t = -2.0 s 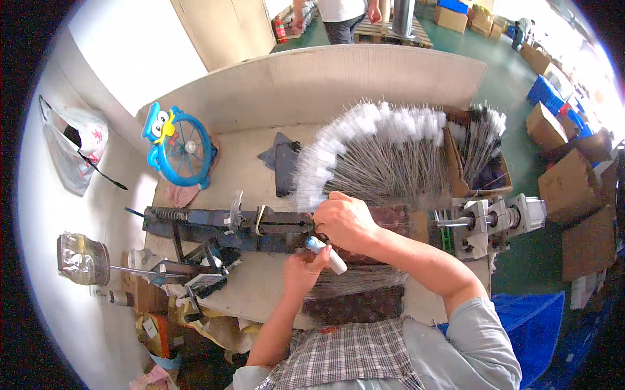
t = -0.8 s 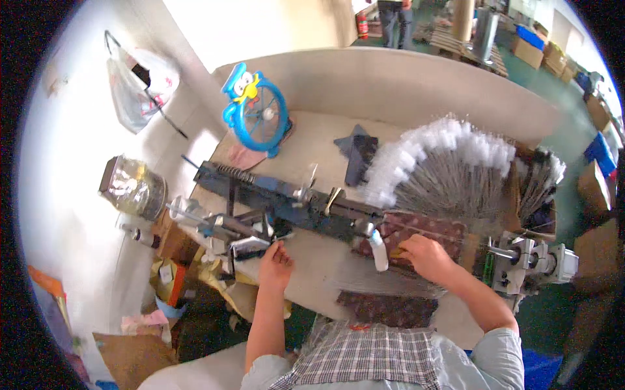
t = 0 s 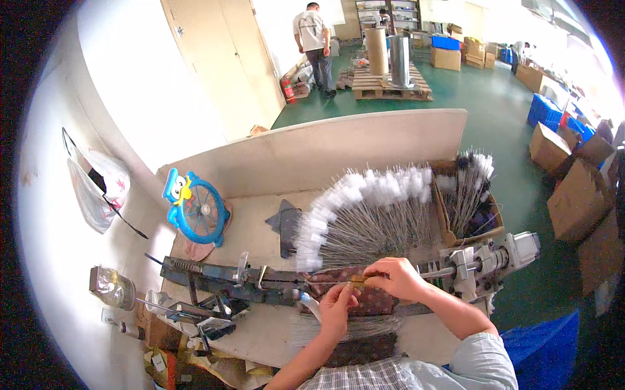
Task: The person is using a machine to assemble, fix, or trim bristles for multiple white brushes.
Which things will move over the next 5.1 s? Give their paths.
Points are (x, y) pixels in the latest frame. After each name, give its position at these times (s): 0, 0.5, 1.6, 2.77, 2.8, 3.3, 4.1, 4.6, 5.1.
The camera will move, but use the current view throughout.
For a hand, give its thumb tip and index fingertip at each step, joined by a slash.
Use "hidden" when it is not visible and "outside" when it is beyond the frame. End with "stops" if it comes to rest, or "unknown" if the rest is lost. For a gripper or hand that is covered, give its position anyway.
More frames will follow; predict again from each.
small brass block tool: (358, 281) (330, 270) hidden hidden hidden hidden (325, 286) (333, 287) (333, 287)
tuft of white bristles: (349, 284) (324, 280) (317, 282) (321, 281) (321, 281) (318, 282) (323, 281) hidden hidden
left hand: (348, 286)/(352, 286) (324, 285)/(328, 287) (320, 287)/(322, 284) (324, 285)/(326, 284) (324, 285)/(326, 284) (318, 286)/(323, 285) (299, 290)/(316, 285) (235, 325)/(240, 333) (248, 314)/(255, 320)
right hand: (369, 281)/(368, 272) (336, 272)/(337, 266) (331, 291)/(326, 280) (338, 290)/(332, 278) (337, 291)/(331, 278) (331, 290)/(326, 280) (351, 303)/(350, 296) (381, 323)/(379, 317) (391, 320)/(386, 312)

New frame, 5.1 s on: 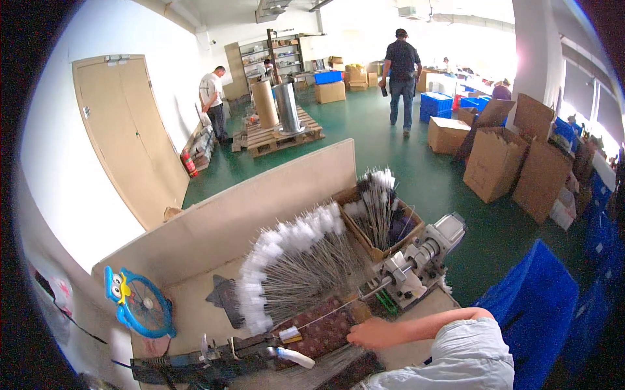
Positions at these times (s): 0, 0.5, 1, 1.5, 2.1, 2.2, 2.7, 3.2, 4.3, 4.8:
white clamp lever handle: (296, 358) (291, 360) (247, 371) (247, 371) (247, 371) (248, 371) (287, 357) (280, 358) stops
small brass block tool: (292, 338) (292, 338) (292, 338) hidden hidden hidden hidden hidden (307, 346) (292, 330)
wire-stem white brush: (317, 320) (317, 320) (337, 325) hidden hidden hidden hidden hidden hidden hidden
wire-stem white brush: hidden hidden hidden (318, 304) (324, 318) (323, 319) (328, 313) (310, 323) stops
tuft of white bristles: hidden hidden hidden hidden hidden hidden hidden hidden (234, 384) (294, 357)
left hand: outside (280, 349)/(289, 349) (321, 353)/(331, 355) (311, 298)/(307, 295) (280, 371)/(288, 370) (252, 373)/(269, 371) (292, 354)/(294, 358) (304, 360)/(293, 360) outside/(238, 389) (289, 361)/(295, 360)
right hand: (361, 344)/(353, 340) (362, 350)/(354, 346) (385, 276)/(374, 271) (354, 295)/(351, 295) (274, 342)/(277, 338) (277, 342)/(278, 340) (282, 339)/(280, 336) (302, 342)/(294, 338) (321, 342)/(312, 338) (307, 325)/(300, 320)

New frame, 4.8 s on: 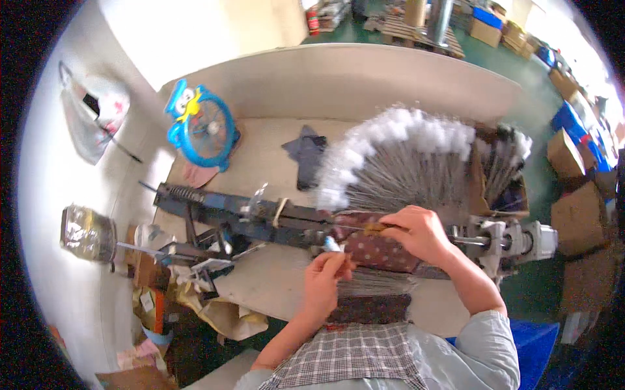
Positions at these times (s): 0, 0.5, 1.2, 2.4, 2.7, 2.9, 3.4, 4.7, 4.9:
small brass block tool: (374, 229) (391, 238) (359, 232) hidden hidden hidden (355, 233) stops
tuft of white bristles: (347, 255) (375, 229) (347, 228) (346, 227) (351, 228) (350, 225) (352, 228) hidden hidden
left hand: (339, 257)/(345, 259) (371, 236)/(375, 238) (343, 229)/(361, 235) (343, 232)/(347, 228) (349, 233)/(351, 229) (352, 232)/(352, 226) (324, 233)/(346, 224) (182, 288)/(186, 285) (214, 284)/(221, 282)
right hand: (389, 232)/(385, 221) (400, 242)/(394, 231) (360, 228)/(360, 222) (360, 240)/(356, 225) (368, 241)/(366, 225) (369, 240)/(366, 225) (368, 240)/(367, 221) (392, 284)/(394, 280) (394, 283)/(396, 278)

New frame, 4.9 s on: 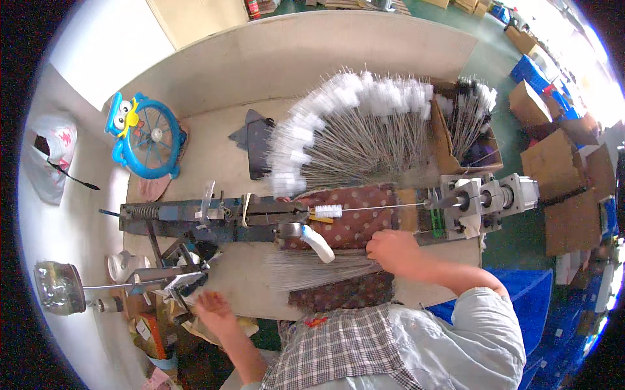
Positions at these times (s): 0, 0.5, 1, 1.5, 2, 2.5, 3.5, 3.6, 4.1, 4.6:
white clamp lever handle: (317, 244) (310, 240) (265, 253) (265, 253) (265, 253) (273, 250) (300, 246) stops
small brass block tool: (321, 219) (321, 219) (321, 219) (321, 219) (321, 219) (322, 223) (324, 228) (328, 231) (332, 238) (359, 202)
wire-stem white brush: (365, 209) (365, 209) (402, 214) hidden hidden hidden hidden hidden hidden hidden
wire-stem white brush: hidden hidden hidden hidden (354, 214) (374, 206) (359, 209) stops
tuft of white bristles: hidden hidden hidden hidden hidden hidden hidden (213, 257) (218, 255) (338, 208)
left hand: (195, 299)/(201, 295) (312, 227)/(327, 231) (404, 223)/(401, 205) (363, 187)/(364, 180) (324, 271)/(324, 261) (263, 234)/(285, 232) (244, 248)/(249, 249) (212, 265)/(223, 265) (211, 264)/(215, 265) (338, 216)/(341, 217)
right hand: (373, 259)/(374, 253) (370, 254)/(369, 252) (380, 254)/(372, 248) (412, 220)/(409, 216) (367, 219)/(371, 213) (304, 214)/(307, 207) (335, 233)/(332, 228) (337, 236)/(331, 226) (345, 244)/(342, 236) (369, 208)/(368, 194)

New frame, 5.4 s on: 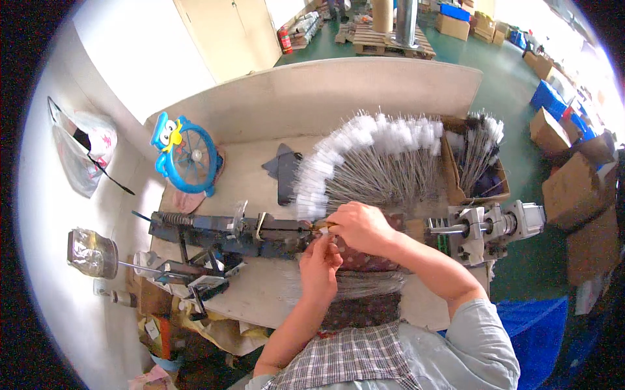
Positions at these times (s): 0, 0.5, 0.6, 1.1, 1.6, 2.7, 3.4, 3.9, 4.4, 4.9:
small brass block tool: (324, 225) hidden hidden hidden hidden hidden (330, 234) (335, 241) stops
left hand: (324, 236)/(328, 242) (302, 233)/(325, 231) (297, 235)/(321, 231) (318, 238)/(318, 236) (320, 237)/(323, 236) (322, 237)/(323, 235) (300, 238)/(320, 230) (239, 285)/(244, 285) (193, 305)/(204, 305) (338, 257)/(336, 257)
right hand: (334, 231)/(337, 227) (333, 234)/(334, 226) (328, 240)/(330, 226) (334, 242)/(328, 230) (334, 243)/(326, 230) (336, 241)/(331, 230) (358, 245)/(357, 238) (379, 280)/(381, 277) (377, 283)/(380, 277) (372, 285)/(374, 281)

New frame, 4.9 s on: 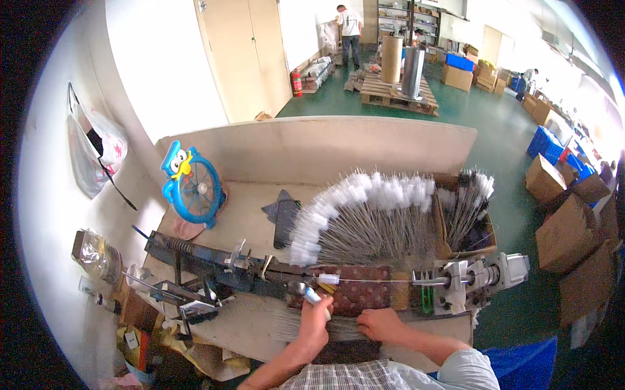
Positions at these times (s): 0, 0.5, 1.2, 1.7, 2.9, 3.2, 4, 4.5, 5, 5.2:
white clamp lever handle: (316, 300) (275, 293) (275, 293) (275, 293) (274, 296) (313, 299) (306, 299) (302, 296) stops
small brass block tool: (326, 288) (326, 288) (326, 288) hidden hidden hidden hidden (326, 298) (342, 273) (351, 280)
wire-stem white brush: (363, 281) (363, 281) (370, 254) hidden hidden hidden hidden hidden hidden hidden
tuft of white bristles: hidden hidden hidden hidden hidden hidden hidden (230, 299) (319, 296) (339, 280)
left hand: (329, 301)/(328, 301) (320, 313)/(333, 318) (404, 267)/(402, 267) (366, 294)/(376, 284) (285, 306)/(289, 302) (308, 295)/(311, 304) (309, 304)/(299, 303) (221, 304)/(226, 307) (315, 302)/(319, 301) (336, 285)/(340, 287)
right hand: (359, 329)/(362, 326) (361, 326)/(362, 322) (383, 329)/(375, 324) (393, 317)/(393, 312) (309, 279)/(313, 278) (312, 277)/(315, 275) (330, 299)/(326, 291) (337, 302)/(329, 294) (353, 278)/(351, 269) (361, 282)/(360, 273)

